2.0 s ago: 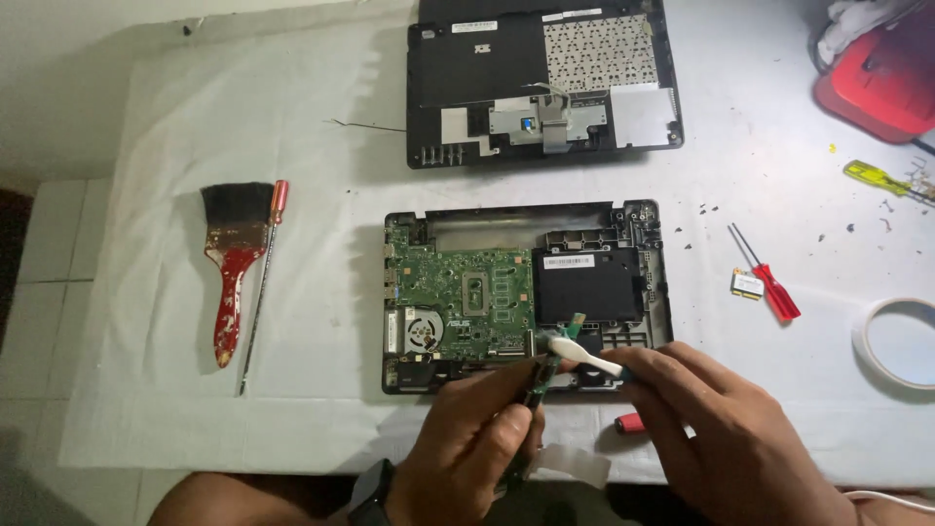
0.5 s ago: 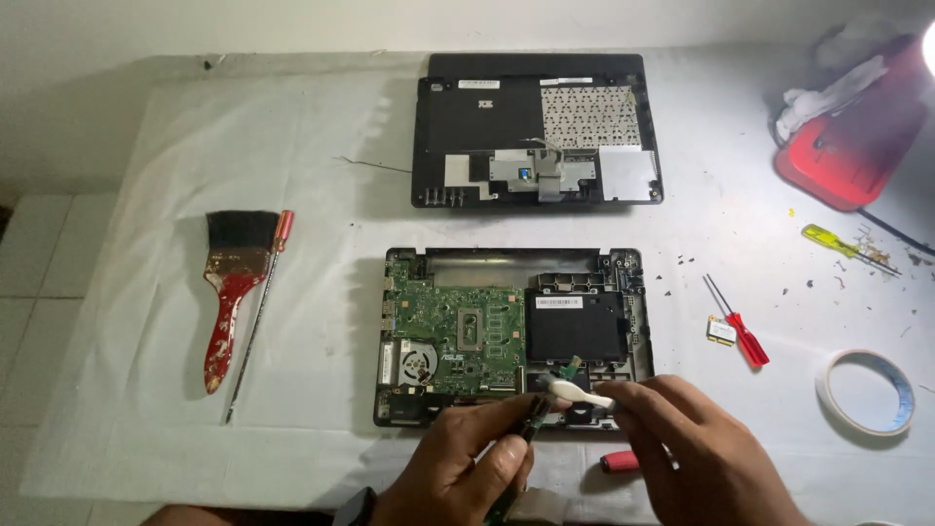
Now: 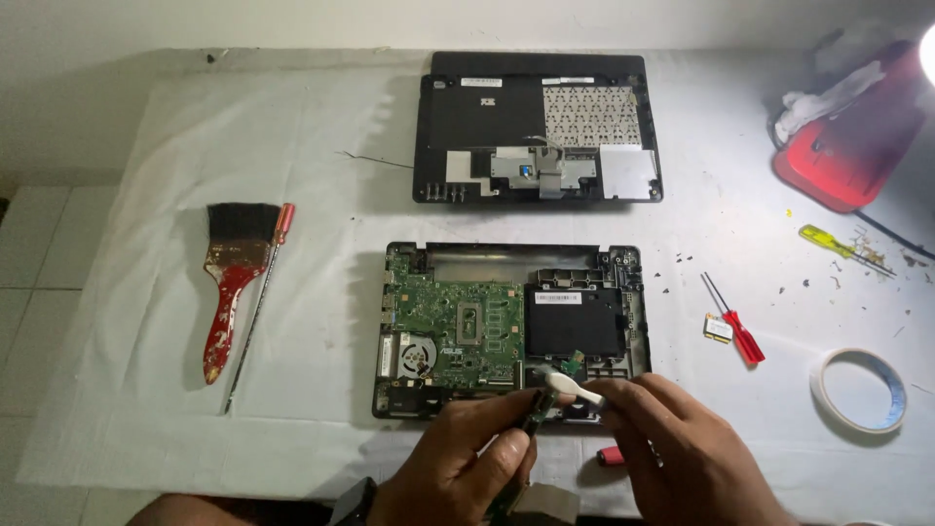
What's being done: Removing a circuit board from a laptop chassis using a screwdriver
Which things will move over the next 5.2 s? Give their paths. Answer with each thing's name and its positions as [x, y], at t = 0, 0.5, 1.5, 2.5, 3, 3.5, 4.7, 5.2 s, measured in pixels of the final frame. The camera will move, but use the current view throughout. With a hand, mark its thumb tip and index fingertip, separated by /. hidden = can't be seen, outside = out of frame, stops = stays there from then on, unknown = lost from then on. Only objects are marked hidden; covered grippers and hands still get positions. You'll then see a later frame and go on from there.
narrow green circuit board with ribbon cable: [532, 421] [521, 416] [517, 432] [517, 431] [496, 421] [493, 412] [466, 345] [471, 350]
white and blue toothbrush: [600, 400] [640, 359] [580, 411] [573, 415] [556, 427] [554, 423] [561, 394] [553, 401]
left hand: [523, 426]/[581, 389] [509, 415]/[566, 380] [511, 403]/[565, 373] [505, 409]/[554, 374] [483, 376]/[518, 447] [487, 367]/[544, 355] [453, 345]/[459, 319] [457, 350]/[465, 322]
right hand: [613, 417]/[586, 384] [659, 390]/[646, 362] [612, 444]/[579, 411] [589, 442]/[568, 416] [583, 448]/[554, 418] [578, 441]/[548, 405] [581, 434]/[568, 396] [576, 439]/[555, 401]

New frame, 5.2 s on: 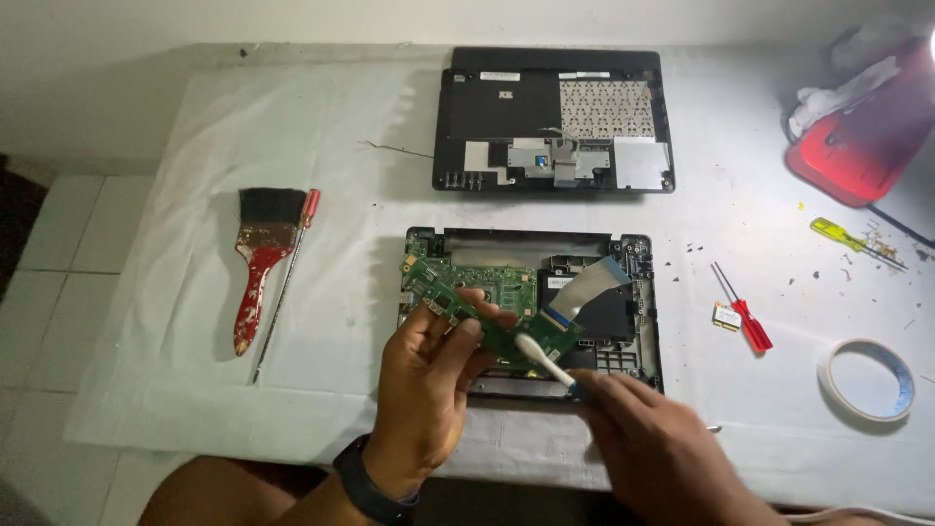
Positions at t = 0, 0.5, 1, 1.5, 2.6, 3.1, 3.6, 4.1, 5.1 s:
narrow green circuit board with ribbon cable: [488, 324] [483, 323] [461, 310] [466, 314] [463, 316] [466, 316] [475, 323] [479, 329] [489, 323]
white and blue toothbrush: [564, 378] [563, 380] [621, 347] [608, 356] [611, 336] [566, 368] [549, 385] [548, 387] [581, 356]
left hand: [475, 325]/[482, 298] [472, 325]/[477, 299] [443, 307]/[447, 283] [452, 311]/[453, 289] [450, 309]/[450, 291] [450, 314]/[453, 290] [459, 325]/[464, 305] [463, 328]/[473, 315] [483, 340]/[489, 284]
right hand: [585, 415]/[567, 378] [585, 408]/[567, 379] [641, 377]/[632, 352] [628, 386]/[615, 363] [632, 364]/[616, 337] [598, 400]/[567, 358] [574, 412]/[547, 364] [571, 415]/[546, 368] [605, 388]/[576, 346]

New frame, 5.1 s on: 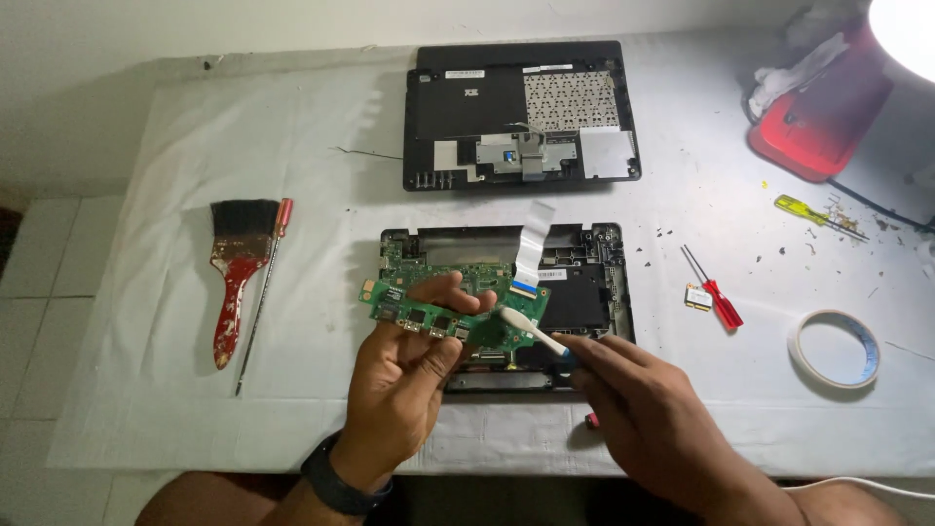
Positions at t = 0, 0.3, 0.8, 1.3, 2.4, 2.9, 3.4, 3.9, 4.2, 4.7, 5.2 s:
narrow green circuit board with ribbon cable: [459, 320] [463, 324] [473, 333] [470, 324] [471, 322] [475, 323] [474, 319] [467, 319] [457, 307] [470, 314] [456, 318]
white and blue toothbrush: [555, 346] [538, 370] [540, 367] [543, 359] [532, 371] [537, 365] [565, 333] [562, 339] [570, 359] [542, 358] [551, 352]
left hand: [454, 338]/[456, 282] [474, 344]/[492, 306] [489, 354]/[501, 309] [445, 338]/[472, 308] [446, 351]/[464, 325] [453, 355]/[467, 330] [455, 354]/[457, 330] [458, 344]/[452, 326] [445, 321]/[433, 313] [453, 315]/[441, 311] [435, 306]/[436, 299]
right hand: [580, 376]/[550, 337] [558, 397]/[541, 371] [553, 401]/[539, 364] [547, 398]/[558, 381] [534, 414]/[553, 399] [543, 412]/[557, 395] [565, 371]/[581, 372] [567, 379]/[575, 370] [561, 396]/[560, 369] [550, 393]/[552, 367] [564, 392]/[561, 365]

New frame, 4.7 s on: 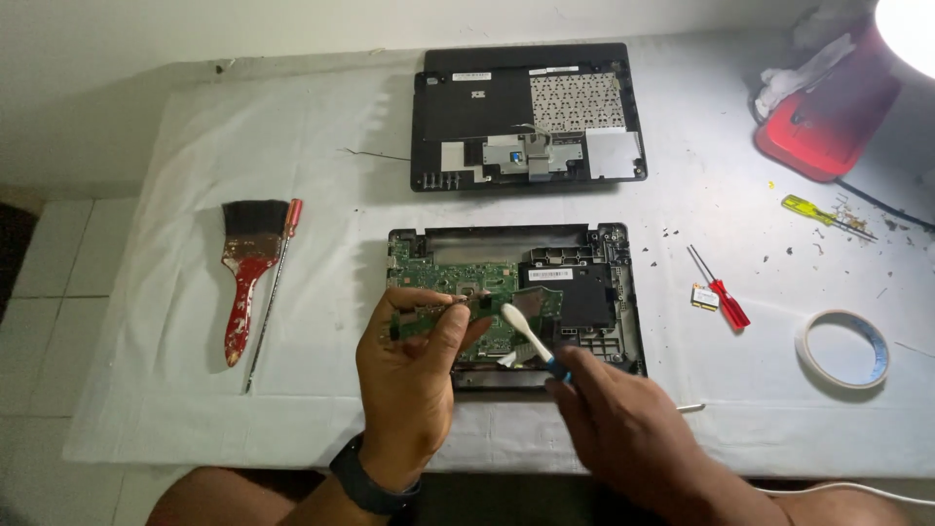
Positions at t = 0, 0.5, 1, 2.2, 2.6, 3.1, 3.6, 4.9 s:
narrow green circuit board with ribbon cable: [476, 311] [463, 315] [439, 302] [450, 308] [452, 308] [447, 305] [467, 310] [502, 338]
white and blue toothbrush: [548, 357] [557, 350] [543, 370] [539, 371] [544, 361] [557, 356] [545, 363] [576, 353]
left hand: [460, 312]/[448, 308] [443, 303]/[443, 296] [416, 284]/[414, 272] [444, 299]/[439, 275] [446, 301]/[441, 286] [437, 296]/[430, 282] [457, 300]/[454, 290] [506, 348]/[510, 305]
right hand: [556, 392]/[558, 366] [570, 390]/[567, 364] [563, 402]/[556, 373] [565, 399]/[552, 367] [564, 382]/[559, 362] [574, 376]/[580, 371] [564, 389]/[561, 372] [589, 387]/[604, 400]

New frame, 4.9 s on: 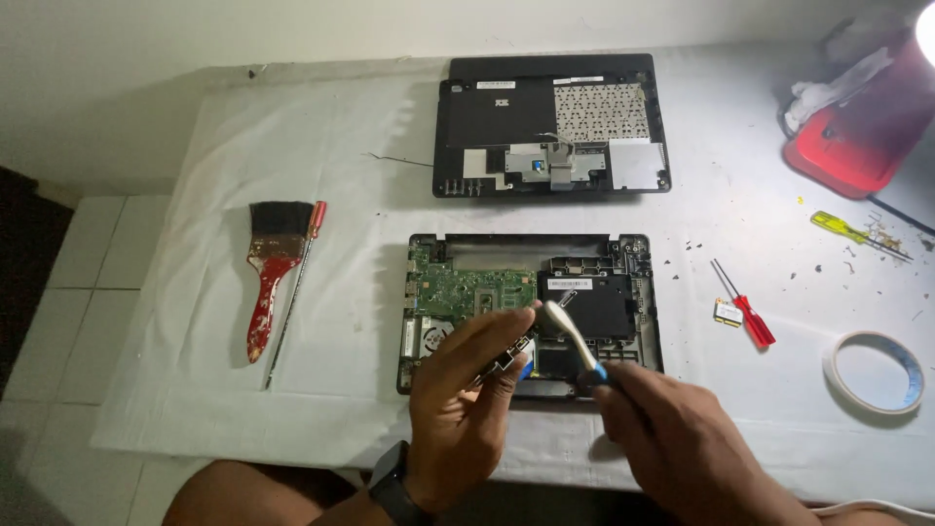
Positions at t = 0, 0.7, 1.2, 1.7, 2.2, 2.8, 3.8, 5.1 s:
narrow green circuit board with ribbon cable: [519, 345] [526, 331] [528, 327] [528, 326] [527, 323] [532, 324] [527, 318] [525, 331]
white and blue toothbrush: [590, 362] [587, 369] [586, 369] [588, 369] [590, 361] [599, 355] [585, 368] [581, 391]
left hand: [521, 355]/[528, 313] [519, 365]/[533, 339] [513, 367]/[535, 344] [493, 377]/[537, 346] [500, 365]/[536, 340] [502, 371]/[538, 342] [504, 352]/[529, 328] [507, 356]/[527, 325]
right hand: [603, 398]/[618, 411] [600, 405]/[610, 414] [601, 407]/[594, 376] [603, 404]/[596, 376] [607, 396]/[597, 368] [608, 394]/[610, 384] [598, 409]/[591, 381] [594, 428]/[587, 384]

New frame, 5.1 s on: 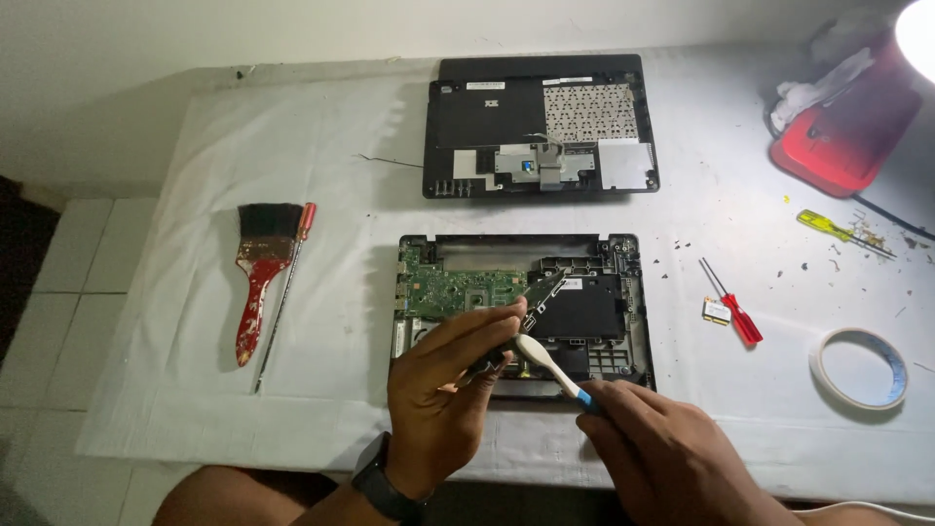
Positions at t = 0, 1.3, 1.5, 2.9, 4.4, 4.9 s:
narrow green circuit board with ribbon cable: [516, 330] [511, 332] [506, 338] [509, 326] [479, 289] [478, 291]
white and blue toothbrush: [573, 390] [587, 371] [578, 362] [600, 336] [594, 344] [592, 346]
left hand: [497, 355]/[517, 324] [502, 347]/[517, 319] [503, 347]/[514, 317] [494, 346]/[511, 319] [436, 299]/[442, 270] [436, 298]/[444, 270]
right hand: [586, 427]/[579, 383] [595, 408]/[587, 379] [592, 401]/[584, 378] [602, 374]/[626, 390] [597, 381]/[615, 397] [594, 382]/[612, 400]

